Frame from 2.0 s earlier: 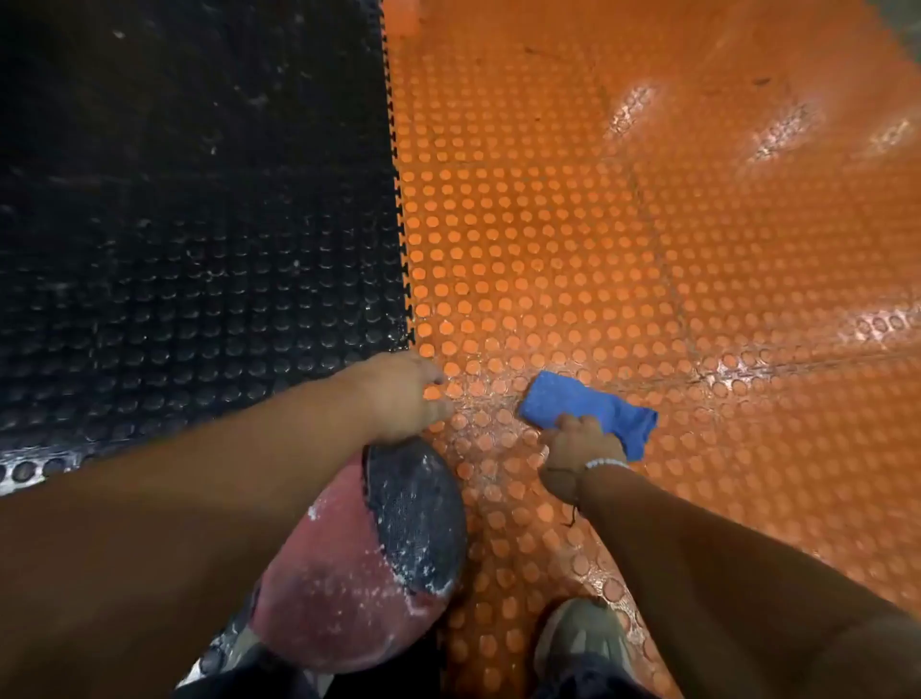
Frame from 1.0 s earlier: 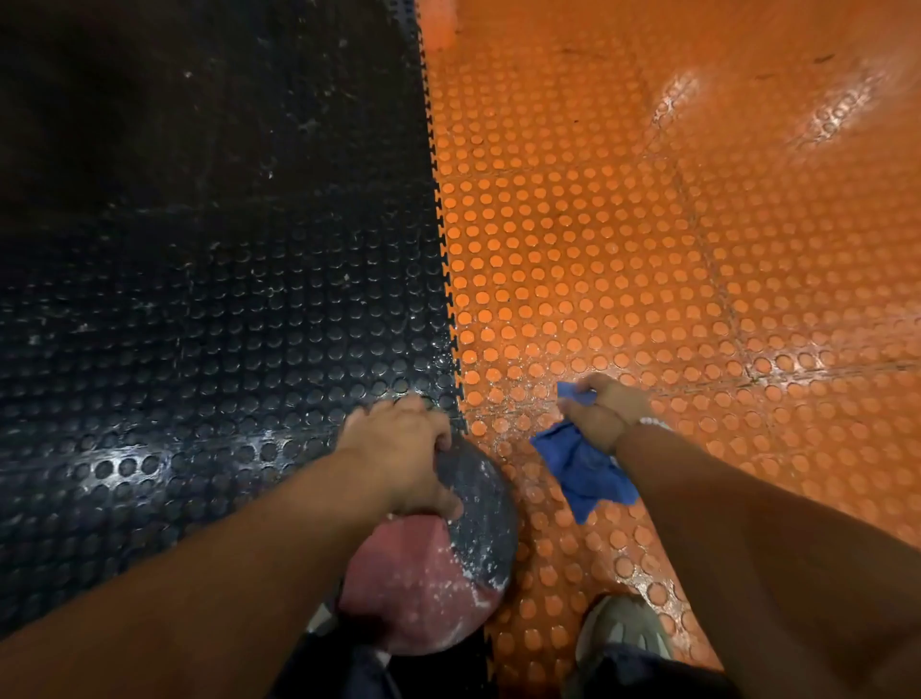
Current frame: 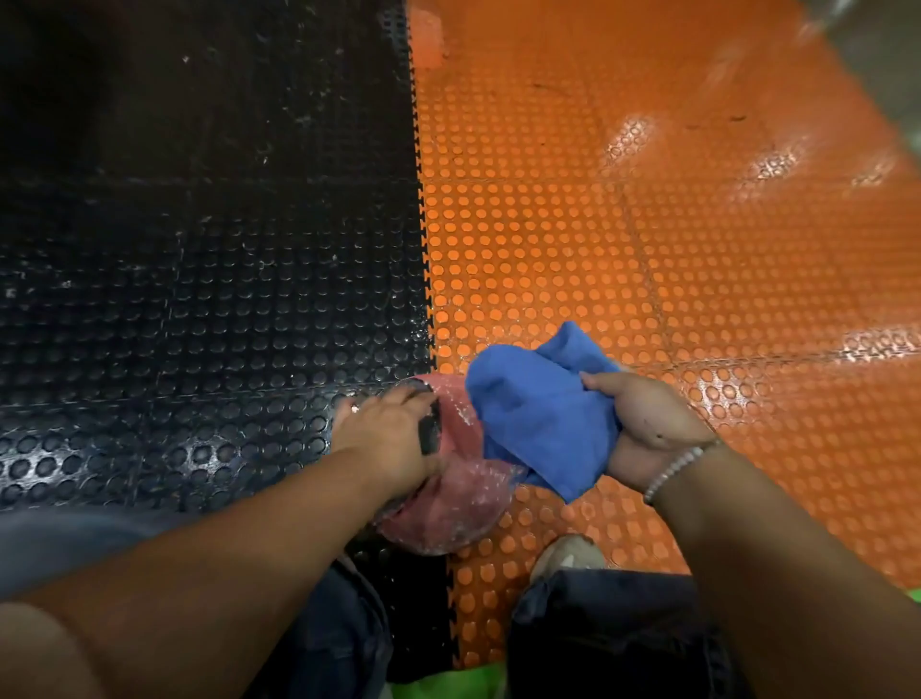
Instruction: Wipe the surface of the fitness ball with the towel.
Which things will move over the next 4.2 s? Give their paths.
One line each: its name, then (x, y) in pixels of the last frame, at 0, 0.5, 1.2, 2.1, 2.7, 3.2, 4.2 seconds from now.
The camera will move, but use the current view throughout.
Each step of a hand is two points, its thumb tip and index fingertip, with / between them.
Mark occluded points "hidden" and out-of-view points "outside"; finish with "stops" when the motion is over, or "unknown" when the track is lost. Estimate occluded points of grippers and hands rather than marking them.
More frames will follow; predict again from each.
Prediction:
red and black fitness ball: (435, 464) (410, 461) (436, 462) (435, 462) (439, 460) (438, 461) (437, 473)
blue towel: (544, 411) (465, 459) (504, 467) (466, 465) (491, 455) (477, 446) (476, 470)
left hand: (456, 447)/(434, 378) (444, 473)/(406, 377) (485, 495)/(456, 382) (472, 487)/(453, 381) (479, 484)/(454, 376) (481, 478)/(446, 368) (477, 496)/(443, 379)
right hand: (571, 383)/(548, 364) (448, 412)/(441, 412) (489, 407)/(487, 404) (449, 420)/(444, 418) (469, 391)/(465, 393) (458, 393)/(456, 392) (454, 421)/(449, 415)

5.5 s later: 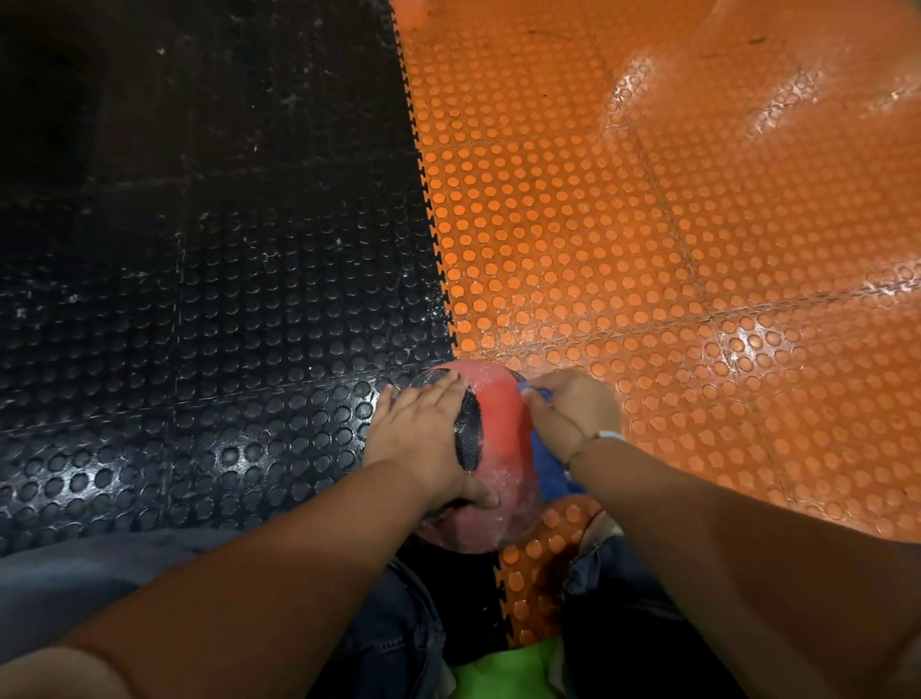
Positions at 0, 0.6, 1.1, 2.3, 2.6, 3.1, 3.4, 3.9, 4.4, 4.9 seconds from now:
red and black fitness ball: (468, 455) (465, 444) (468, 441) (465, 425) (466, 424) (466, 421) (466, 419) (467, 422) (462, 426) (463, 430)
blue towel: (550, 450) (536, 439) (543, 443) (513, 413) (517, 412) (505, 407) (524, 420) (546, 426) (540, 429) (569, 447)
left hand: (504, 493)/(462, 360) (500, 463)/(436, 352) (510, 455)/(446, 352) (500, 431)/(459, 337) (500, 429)/(457, 337) (499, 417)/(452, 332) (495, 415)/(443, 332) (496, 426)/(442, 336) (492, 440)/(440, 348) (492, 451)/(442, 358)
right hand: (527, 382)/(519, 380) (500, 388)/(493, 384) (523, 379)/(517, 374) (488, 372)/(477, 368) (491, 373)/(482, 370) (482, 379)/(471, 378) (494, 370)/(485, 371) (522, 368)/(516, 366) (516, 362)/(513, 367) (549, 373)/(543, 381)

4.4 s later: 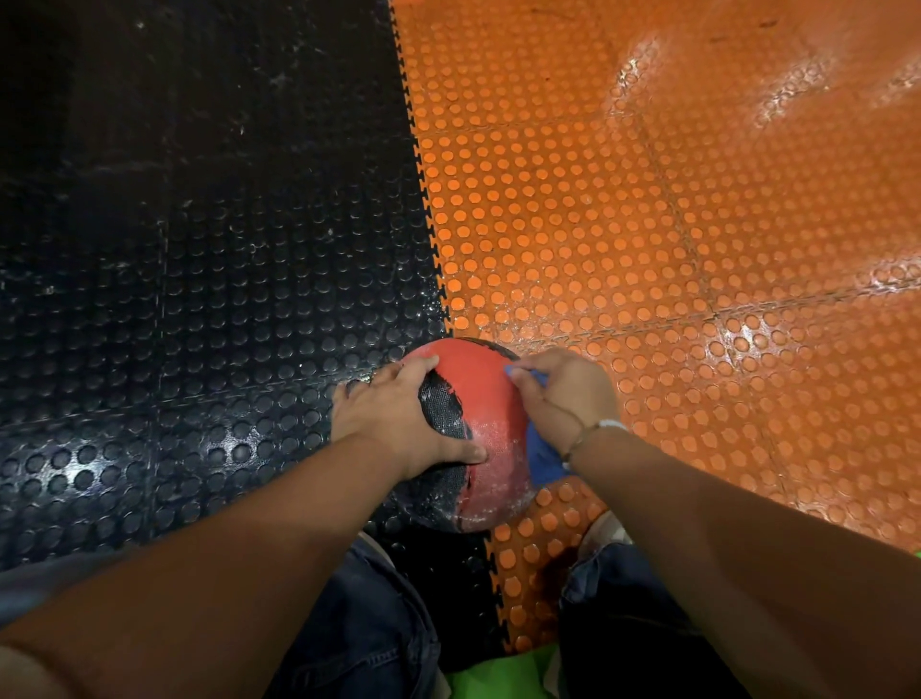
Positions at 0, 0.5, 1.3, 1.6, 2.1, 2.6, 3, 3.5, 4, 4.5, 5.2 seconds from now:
red and black fitness ball: (459, 434) (461, 439) (469, 448) (471, 450) (472, 450) (463, 442) (460, 430) (446, 432) (442, 434) (440, 448) (446, 444)
blue towel: (541, 437) (571, 455) (537, 435) (521, 438) (559, 435) (548, 434) (547, 427) (561, 446) (524, 432) (555, 451) (537, 440)
left hand: (491, 451)/(437, 351) (492, 462)/(439, 361) (496, 492)/(460, 369) (501, 497)/(464, 381) (505, 497)/(476, 373) (498, 470)/(451, 359) (499, 436)/(467, 341) (479, 444)/(444, 340) (476, 449)/(446, 344) (472, 478)/(445, 362) (474, 474)/(445, 358)
right hand: (517, 366)/(513, 370) (551, 377)/(544, 385) (493, 371)/(488, 371) (485, 362)/(482, 372) (527, 362)/(521, 370) (505, 369)/(500, 374) (508, 360)/(506, 359) (528, 375)/(527, 379) (489, 360)/(486, 365) (530, 377)/(527, 399) (509, 367)/(504, 378)

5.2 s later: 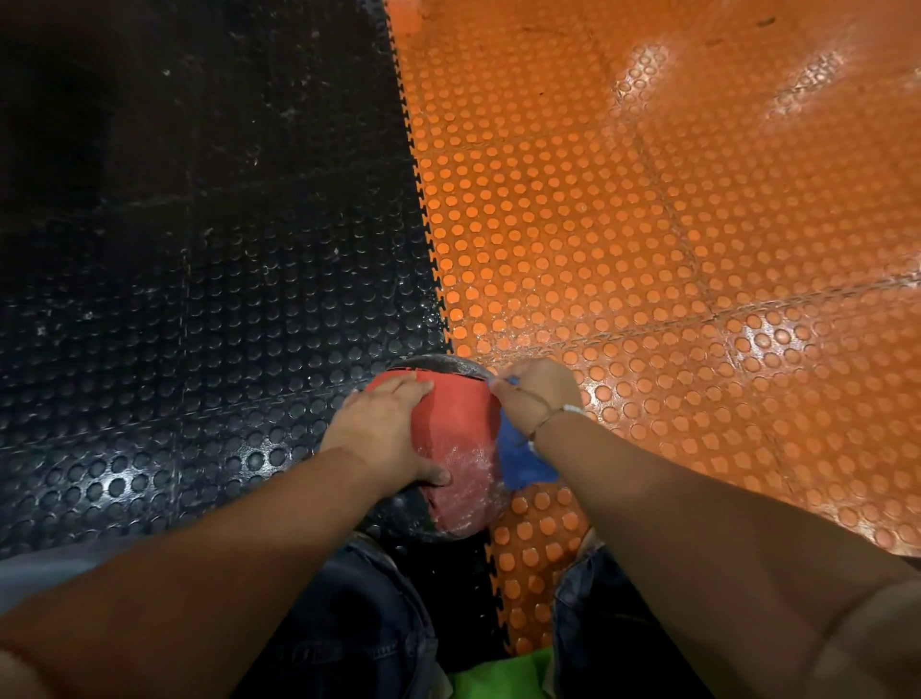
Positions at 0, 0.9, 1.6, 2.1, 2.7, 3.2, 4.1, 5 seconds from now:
blue towel: (522, 442) (492, 434) (496, 431) (528, 443) (513, 425) (487, 417) (515, 425) (501, 428)
left hand: (457, 475)/(431, 366) (453, 445)/(422, 349) (452, 437)/(419, 347) (462, 440)/(428, 347) (454, 432)/(417, 344) (453, 431)/(414, 345) (453, 433)/(414, 347) (466, 436)/(428, 350)
right hand: (493, 374)/(490, 383) (462, 372)/(456, 370) (455, 373)/(454, 373) (494, 376)/(492, 380) (487, 366)/(486, 354) (474, 385)/(464, 373) (499, 377)/(494, 359) (470, 348)/(479, 375)

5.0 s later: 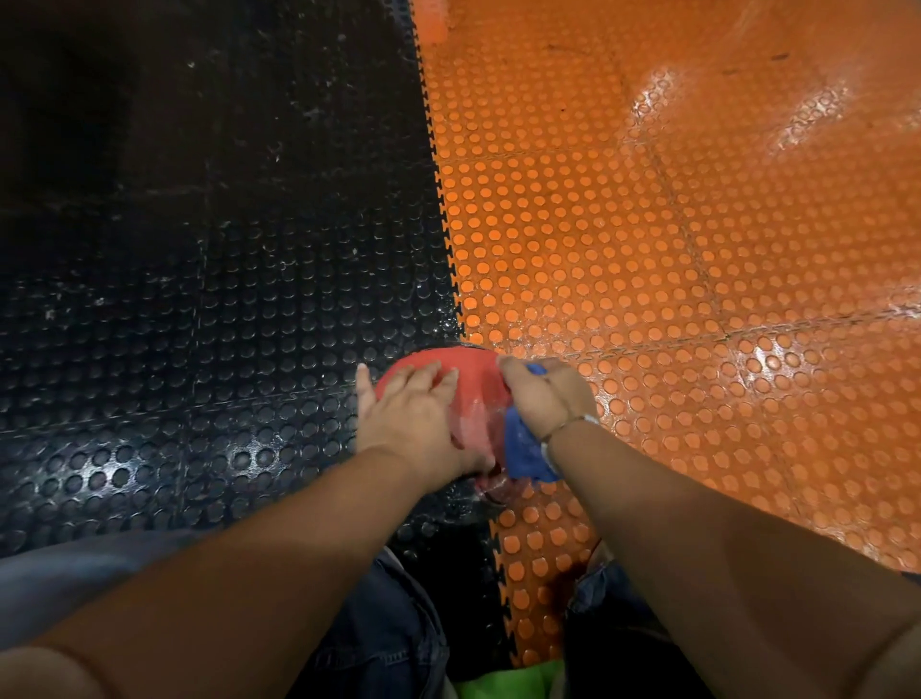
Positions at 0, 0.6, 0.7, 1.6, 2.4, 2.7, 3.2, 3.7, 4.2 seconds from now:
red and black fitness ball: (452, 435) (450, 420) (451, 419) (460, 422) (459, 422) (462, 425) (454, 421) (455, 417) (446, 425)
blue towel: (528, 435) (504, 409) (505, 409) (468, 417) (488, 412) (481, 417) (538, 425) (466, 410) (514, 439)
left hand: (493, 441)/(456, 354) (477, 433)/(447, 336) (480, 431)/(451, 336) (463, 452)/(470, 339) (479, 454)/(473, 342) (480, 455)/(478, 341) (477, 452)/(456, 337) (462, 426)/(427, 339) (468, 426)/(408, 362)
right hand: (501, 353)/(507, 381) (464, 372)/(469, 367) (475, 366)/(479, 358) (452, 411)/(445, 406) (466, 371)/(463, 372) (458, 398)/(453, 393) (514, 366)/(515, 370) (442, 398)/(438, 392) (477, 388)/(478, 392)

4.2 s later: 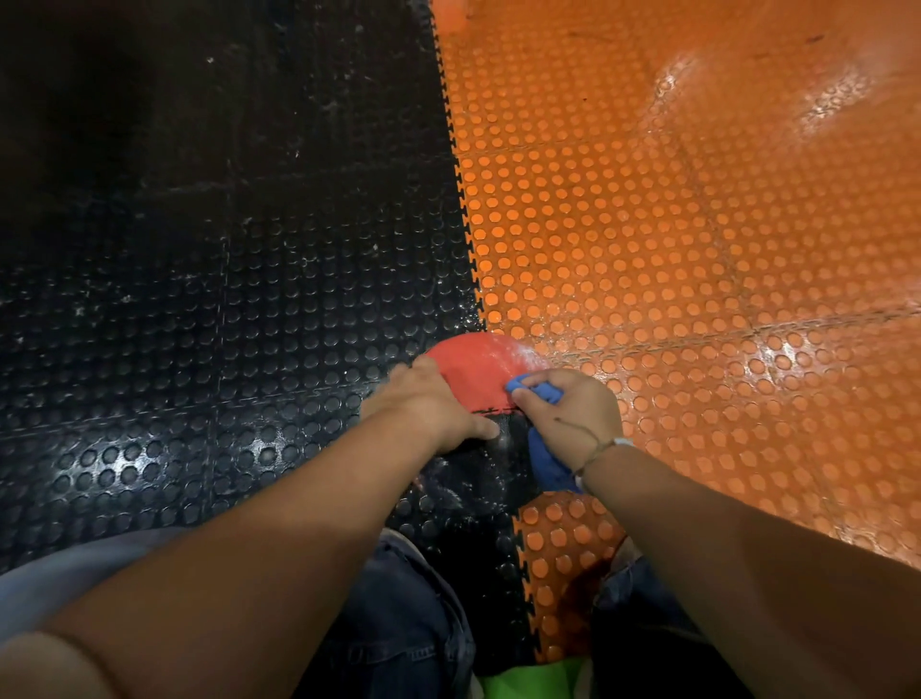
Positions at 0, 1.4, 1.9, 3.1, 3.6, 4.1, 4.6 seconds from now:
red and black fitness ball: (476, 424) (482, 448) (479, 447) (497, 460) (495, 461) (496, 460) (489, 460)
blue towel: (547, 440) (570, 460) (517, 455) (569, 437) (524, 439) (560, 443) (541, 445)
left hand: (499, 426)/(437, 360) (502, 444)/(444, 361) (500, 433)/(439, 363) (521, 482)/(479, 390) (517, 487)/(480, 396) (521, 487)/(480, 396) (519, 464)/(454, 379)
right hand: (509, 387)/(510, 391) (547, 408)/(543, 403) (493, 430)/(487, 420) (538, 391)/(542, 400) (498, 423)/(498, 420) (529, 399)/(532, 405) (510, 402)/(513, 402)

